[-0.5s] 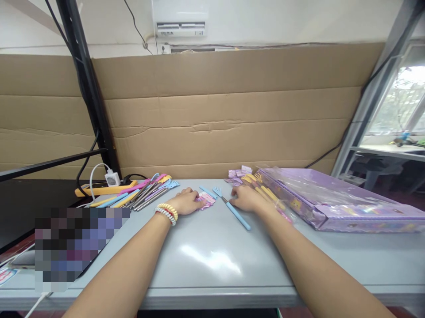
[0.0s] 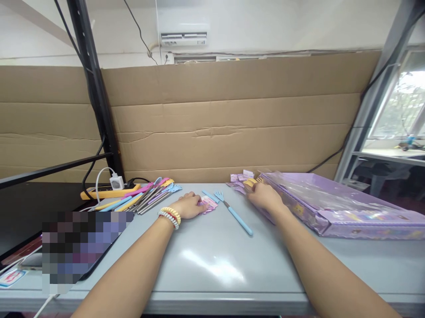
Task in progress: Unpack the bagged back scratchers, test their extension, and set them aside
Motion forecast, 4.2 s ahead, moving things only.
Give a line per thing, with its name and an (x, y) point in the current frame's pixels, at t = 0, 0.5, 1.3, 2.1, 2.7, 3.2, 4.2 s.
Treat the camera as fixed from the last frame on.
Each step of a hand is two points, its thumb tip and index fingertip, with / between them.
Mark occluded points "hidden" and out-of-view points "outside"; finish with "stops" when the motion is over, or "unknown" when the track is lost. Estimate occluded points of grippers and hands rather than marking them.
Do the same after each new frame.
telescopic back scratcher with blue claw: (226, 203) (226, 203) (226, 203) (226, 204) (233, 196) (228, 193) (230, 187)
blue handle sleeve: (240, 221) (240, 221) (240, 221) (241, 221) (247, 218) (217, 217) (215, 199)
left hand: (210, 206)/(202, 205) (209, 208)/(202, 204) (208, 208)/(201, 204) (209, 208)/(201, 204) (210, 206)/(202, 205) (216, 197)/(214, 204) (227, 197)/(224, 200)
right hand: (250, 194)/(252, 193) (253, 196)/(256, 193) (255, 195)/(261, 193) (227, 207)/(234, 207) (234, 200)/(242, 205) (225, 201)/(224, 199) (231, 176)/(232, 185)

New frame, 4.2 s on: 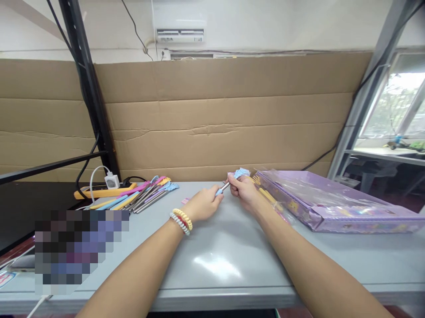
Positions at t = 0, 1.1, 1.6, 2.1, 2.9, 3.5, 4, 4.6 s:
telescopic back scratcher with blue claw: (227, 185) (235, 178) (232, 172) (248, 173) (236, 169) (230, 170) (235, 172) (223, 173)
blue handle sleeve: (212, 197) (200, 193) (175, 183) (151, 179) (134, 177) (133, 177) (134, 179) (162, 184)
left hand: (223, 195)/(221, 198) (213, 191)/(209, 199) (188, 173)/(180, 189) (159, 169)/(159, 180) (141, 169)/(145, 176) (137, 169)/(142, 174) (141, 170)/(145, 176) (170, 171)/(168, 182)
right hand: (227, 174)/(228, 183) (254, 159)/(257, 168) (278, 154)/(280, 162) (316, 166)/(329, 167) (329, 156)/(323, 162) (340, 161)/(327, 164) (340, 164)/(325, 167) (273, 160)/(272, 169)

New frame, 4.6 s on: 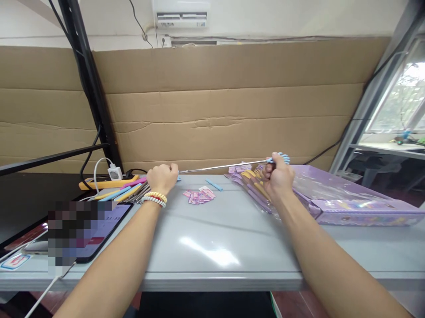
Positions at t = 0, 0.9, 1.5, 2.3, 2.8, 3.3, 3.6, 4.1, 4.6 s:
telescopic back scratcher with blue claw: (224, 166) (224, 180) (229, 175) (235, 170) (245, 167) (237, 153) (241, 159) (241, 161) (238, 157)
blue handle sleeve: (163, 176) (203, 190) (205, 190) (209, 187) (208, 187) (208, 186) (207, 187) (208, 193) (210, 193)
left hand: (172, 164)/(169, 175) (217, 176)/(213, 196) (217, 179)/(216, 189) (221, 184)/(216, 191) (223, 185)/(217, 195) (216, 179)/(217, 182) (216, 182)/(217, 183) (229, 197)/(223, 190) (229, 195)/(225, 187)
right hand: (275, 154)/(274, 162) (217, 174)/(219, 185) (220, 174)/(219, 181) (239, 160)/(238, 167) (251, 153)/(250, 163) (220, 154)/(225, 162) (217, 159)/(229, 170) (216, 165)/(232, 174) (213, 166)/(227, 170)

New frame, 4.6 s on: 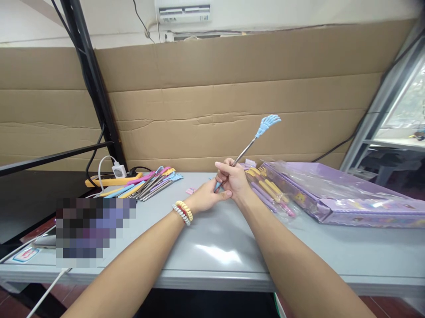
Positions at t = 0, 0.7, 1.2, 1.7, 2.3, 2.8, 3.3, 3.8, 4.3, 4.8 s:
telescopic back scratcher with blue claw: (242, 155) (244, 155) (248, 158) (252, 159) (249, 157) (257, 159) (256, 160) (251, 154) (247, 154) (254, 159)
left hand: (232, 193)/(228, 185) (234, 193)/(227, 191) (234, 191)/(227, 191) (235, 189)/(226, 190) (236, 196)/(231, 192) (234, 193)/(223, 186) (234, 191)/(221, 186) (237, 197)/(226, 184) (234, 200)/(224, 189) (232, 194)/(224, 194)
right hand: (216, 163)/(230, 168) (217, 163)/(236, 172) (219, 162)/(237, 172) (222, 160)/(240, 170) (221, 161)/(239, 171) (226, 158)/(239, 170) (228, 159)/(240, 171) (229, 160)/(237, 169) (220, 163)/(234, 173) (225, 159)/(240, 172)

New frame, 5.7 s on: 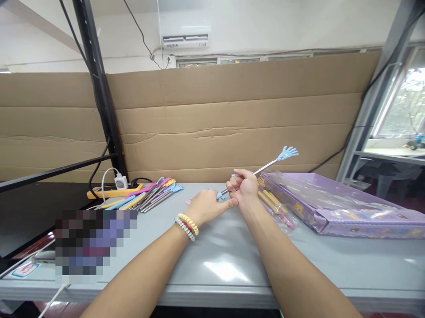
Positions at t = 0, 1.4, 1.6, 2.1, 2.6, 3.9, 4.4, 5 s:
telescopic back scratcher with blue claw: (257, 172) (262, 175) (244, 179) (240, 182) (237, 183) (241, 177) (241, 174) (216, 178)
blue handle sleeve: (212, 201) (179, 183) (181, 178) (150, 183) hidden (130, 200) stops
left hand: (235, 204)/(216, 207) (183, 178)/(183, 174) (183, 175)/(183, 170) (157, 181)/(155, 177) unknown
right hand: (234, 170)/(246, 181) (264, 164)/(260, 177) (245, 165)/(246, 178) (240, 167)/(242, 180) (239, 166)/(238, 180) (239, 164)/(239, 180) (243, 162)/(235, 176) (267, 164)/(251, 167)

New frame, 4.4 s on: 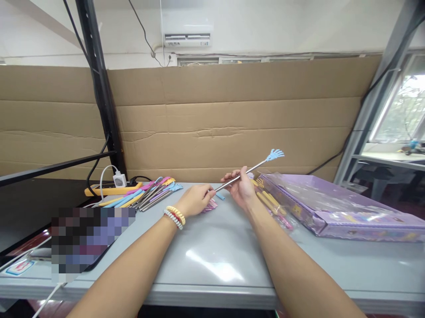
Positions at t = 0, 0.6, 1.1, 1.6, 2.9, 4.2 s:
telescopic back scratcher with blue claw: (242, 175) (216, 178) (203, 184) (204, 186) (205, 193) (180, 188)
left hand: (214, 191)/(213, 197) (187, 176)/(183, 188) (173, 178)/(171, 186) (193, 178)/(187, 191) (202, 195)/(202, 197) (176, 192)/(180, 190)
right hand: (244, 162)/(235, 176) (268, 165)/(251, 167) (228, 177)/(231, 186) (216, 173)/(221, 191) (219, 181)/(220, 190) (214, 186)/(218, 195)

